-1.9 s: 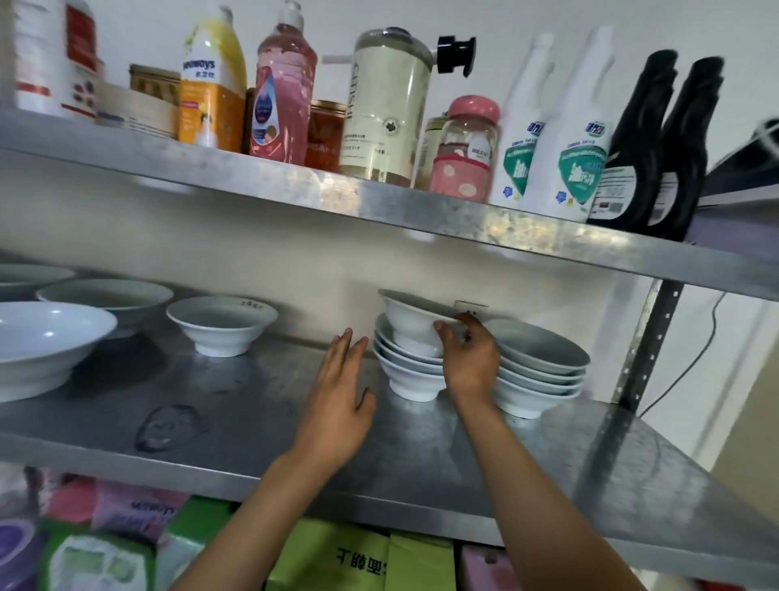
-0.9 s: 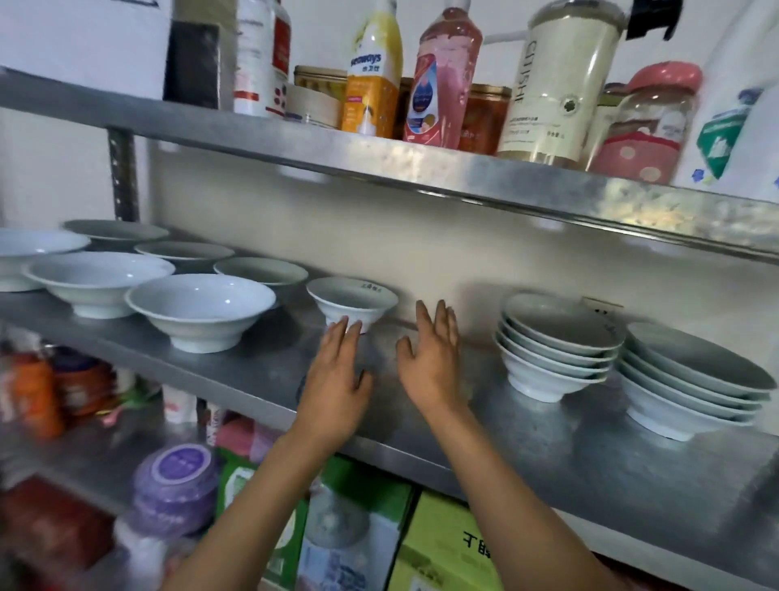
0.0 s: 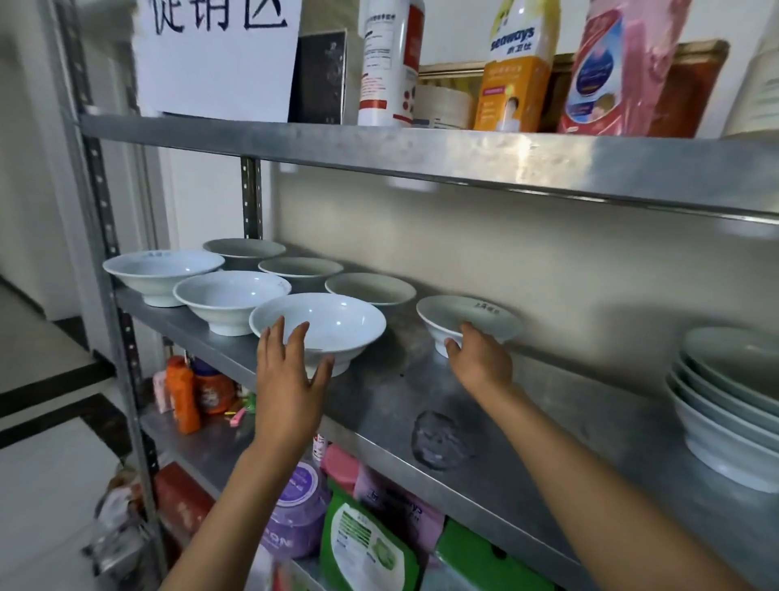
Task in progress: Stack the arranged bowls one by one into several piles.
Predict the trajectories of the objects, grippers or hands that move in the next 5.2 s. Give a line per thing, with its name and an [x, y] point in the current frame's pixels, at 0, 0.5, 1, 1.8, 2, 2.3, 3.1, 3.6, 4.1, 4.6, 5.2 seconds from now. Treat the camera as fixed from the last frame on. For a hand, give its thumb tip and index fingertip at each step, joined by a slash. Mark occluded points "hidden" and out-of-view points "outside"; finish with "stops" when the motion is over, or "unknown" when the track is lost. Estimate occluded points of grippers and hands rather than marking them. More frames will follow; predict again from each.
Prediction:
white ceramic bowl: [469, 323] [460, 327] [451, 275] [366, 280] [362, 279] [351, 274] [297, 269] stops
white ceramic bowl: [319, 329] [319, 329] [319, 329] [319, 329] [319, 329] [319, 329] [319, 329] [304, 325] [296, 309] [316, 232] [327, 258]
left hand: [328, 356]/[303, 323] [300, 371]/[279, 334] [271, 314]/[266, 286] [237, 290]/[244, 277] [223, 290]/[233, 277] [216, 297]/[226, 282] [186, 327]/[198, 298] [188, 313]/[177, 287] [192, 312]/[167, 276] [195, 307]/[185, 281] [197, 310]/[181, 290]
right hand: [450, 338]/[461, 338] [464, 341]/[477, 340] [461, 285]/[471, 286] [378, 283]/[386, 283] [376, 290]/[378, 289] [366, 289]/[377, 286] [263, 344]/[278, 339] [257, 338]/[280, 335] [279, 316]/[295, 317] [319, 243]/[336, 240] [339, 275]/[358, 276]

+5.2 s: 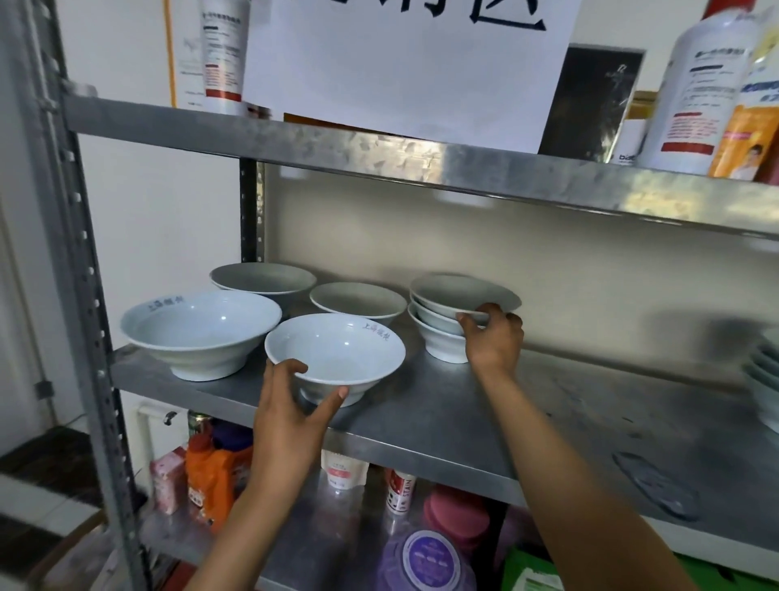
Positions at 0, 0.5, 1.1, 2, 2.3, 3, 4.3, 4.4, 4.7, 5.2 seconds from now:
white ceramic bowl: [465, 299] [465, 315] stops
white ceramic bowl: [335, 355] [358, 346] [456, 263] [466, 291] stops
white ceramic bowl: [358, 302] [358, 302] [358, 302] [358, 302] [358, 302] [358, 302] [275, 244] [259, 254] [245, 255] [244, 267]
left hand: [345, 389]/[311, 364] [364, 376]/[333, 354] [460, 276]/[432, 258] [450, 328]/[434, 291] [413, 338]/[399, 300] [270, 324]/[252, 295] [183, 351]/[138, 320] [178, 354]/[145, 326] [175, 347]/[144, 326] [169, 345]/[137, 328]
right hand: [461, 313]/[476, 312] [476, 358]/[488, 342] [458, 367]/[453, 371] [456, 368]/[450, 372] [446, 364]/[443, 368] [376, 331]/[389, 310] [288, 255]/[295, 250] [277, 262]/[280, 254] [265, 258]/[270, 254] [273, 277]/[276, 287]

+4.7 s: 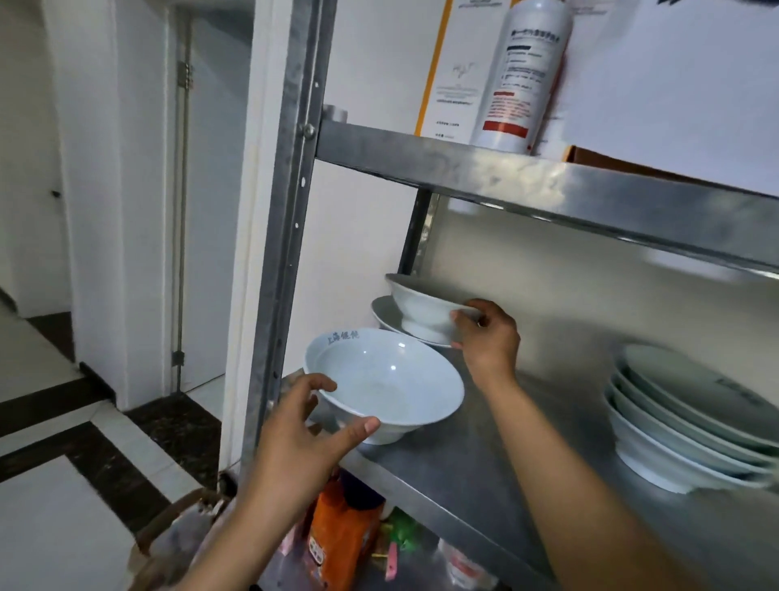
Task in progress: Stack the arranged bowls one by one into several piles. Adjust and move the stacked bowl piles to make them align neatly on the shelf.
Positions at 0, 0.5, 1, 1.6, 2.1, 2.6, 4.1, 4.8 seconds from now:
white ceramic bowl: [436, 307] [424, 317] [442, 332] [442, 332] [442, 332] [442, 332] [442, 332] [434, 331]
white ceramic bowl: [385, 381] [381, 382] [393, 368] [450, 288] [442, 301] [434, 306] [440, 309] [433, 300]
white ceramic bowl: [392, 317] [392, 317] [392, 317] [392, 317] [392, 317] [392, 317] [392, 317] [422, 357]
left hand: [376, 423]/[341, 384] [371, 420]/[334, 386] [382, 418]/[349, 381] [447, 302]/[412, 289] [449, 291]/[416, 284] [410, 311]/[406, 310] [426, 343]/[418, 313] [404, 294]/[405, 292]
right hand: [452, 311]/[458, 307] [449, 332]/[445, 340] [477, 343]/[464, 350] [482, 402]/[482, 403] [474, 402]/[478, 401] [476, 408]/[480, 405] [482, 342]/[489, 329] [471, 301]/[474, 325]

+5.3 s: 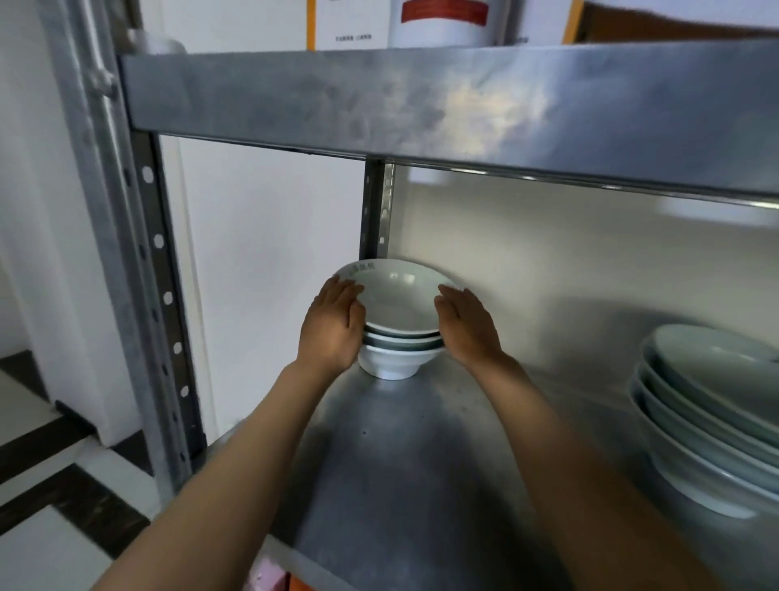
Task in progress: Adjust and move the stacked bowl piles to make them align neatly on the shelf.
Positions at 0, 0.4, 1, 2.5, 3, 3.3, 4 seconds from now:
white ceramic bowl: [708, 456] [708, 456] [708, 456] [554, 398] [524, 388] [518, 381] [518, 381]
white ceramic bowl: [713, 430] [713, 430] [713, 430] [559, 382] [529, 374] [524, 366] [524, 366]
white ceramic bowl: [721, 381] [721, 381] [721, 381] [565, 335] [534, 326] stops
white ceramic bowl: [399, 340] [360, 326] stops
white ceramic bowl: [397, 297] [379, 298] stops
white ceramic bowl: [704, 485] [704, 485] [704, 485] [546, 421] [516, 411] [509, 404] [509, 404]
white ceramic bowl: [396, 361] [352, 343] stops
left hand: [354, 297]/[360, 286] [442, 299]/[438, 277] [716, 343]/[697, 319] [501, 314]/[508, 294] [465, 309]/[471, 297] [516, 311]/[499, 279] outside
right hand: [441, 298]/[440, 287] [488, 300]/[496, 282] outside [628, 342]/[626, 321] [596, 337]/[594, 314] [614, 333]/[613, 315] outside

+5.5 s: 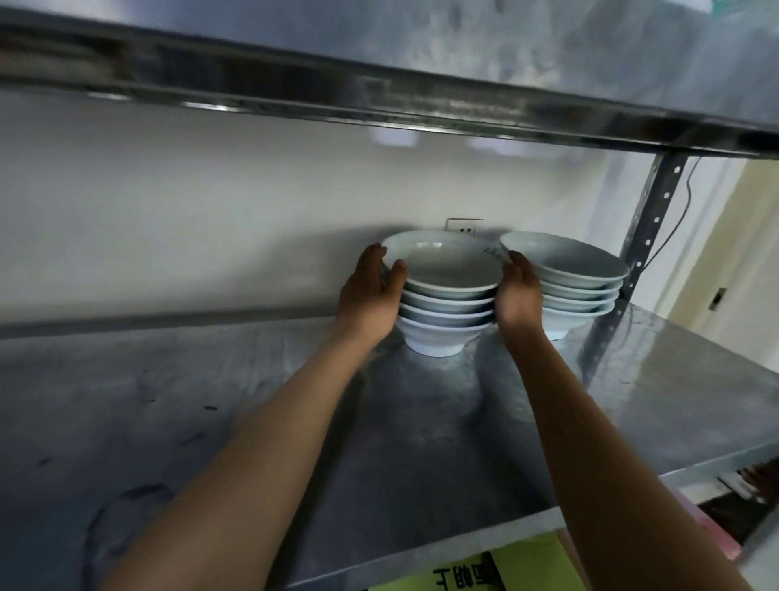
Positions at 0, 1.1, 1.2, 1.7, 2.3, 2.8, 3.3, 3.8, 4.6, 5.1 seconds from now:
white ceramic bowl: [446, 263] [160, 260] [124, 262] outside outside outside stops
stack of white bowls: [441, 319] [173, 327] [138, 333] [4, 348] outside outside stops
stack of white bowls: [565, 280] [565, 280] [565, 280] [565, 280] [565, 280] [565, 280] [565, 280] [565, 280] [565, 280] [528, 287]
left hand: [397, 261]/[383, 244] [20, 287]/[33, 292] outside outside outside outside [274, 288]/[272, 258] [440, 299]/[436, 270] [568, 265]/[553, 243] [549, 249]/[537, 246]
right hand: [504, 259]/[494, 250] [215, 250]/[222, 236] [172, 251]/[183, 237] outside/[33, 237] outside [83, 257]/[122, 229] [382, 277]/[401, 254] [513, 309]/[528, 281] [637, 248]/[645, 235] [606, 249]/[591, 248]

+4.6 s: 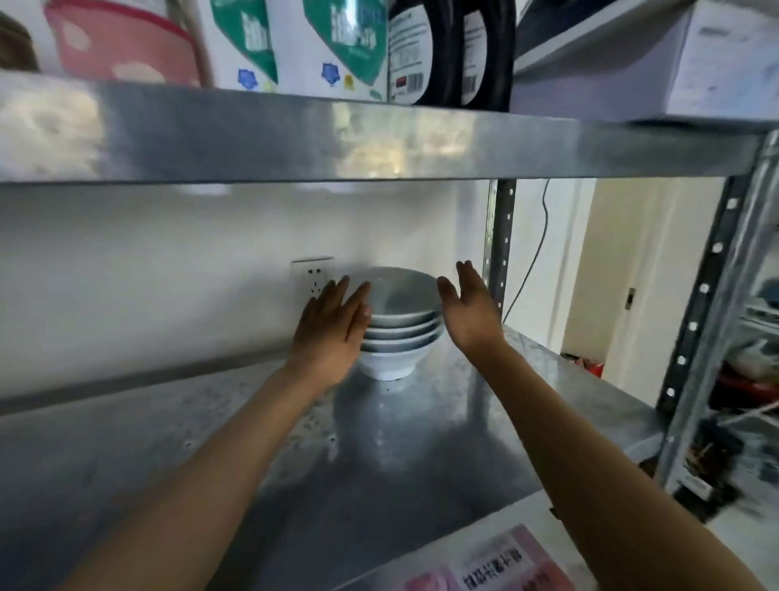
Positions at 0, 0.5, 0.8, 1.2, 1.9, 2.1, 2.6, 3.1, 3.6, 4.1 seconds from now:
stack of white bowls: [397, 322] [388, 322] [386, 322] [389, 321] [289, 332] [221, 343] outside outside outside outside
left hand: [365, 306]/[363, 282] [358, 289]/[359, 285] [353, 293]/[362, 300] [343, 295]/[354, 301] [210, 322]/[230, 319] [113, 346]/[145, 344] outside outside outside outside
right hand: [443, 278]/[461, 262] [432, 279]/[427, 278] [436, 290]/[432, 277] [437, 286]/[434, 275] [328, 297]/[326, 280] [260, 301]/[258, 283] [42, 352]/[41, 328] outside outside outside

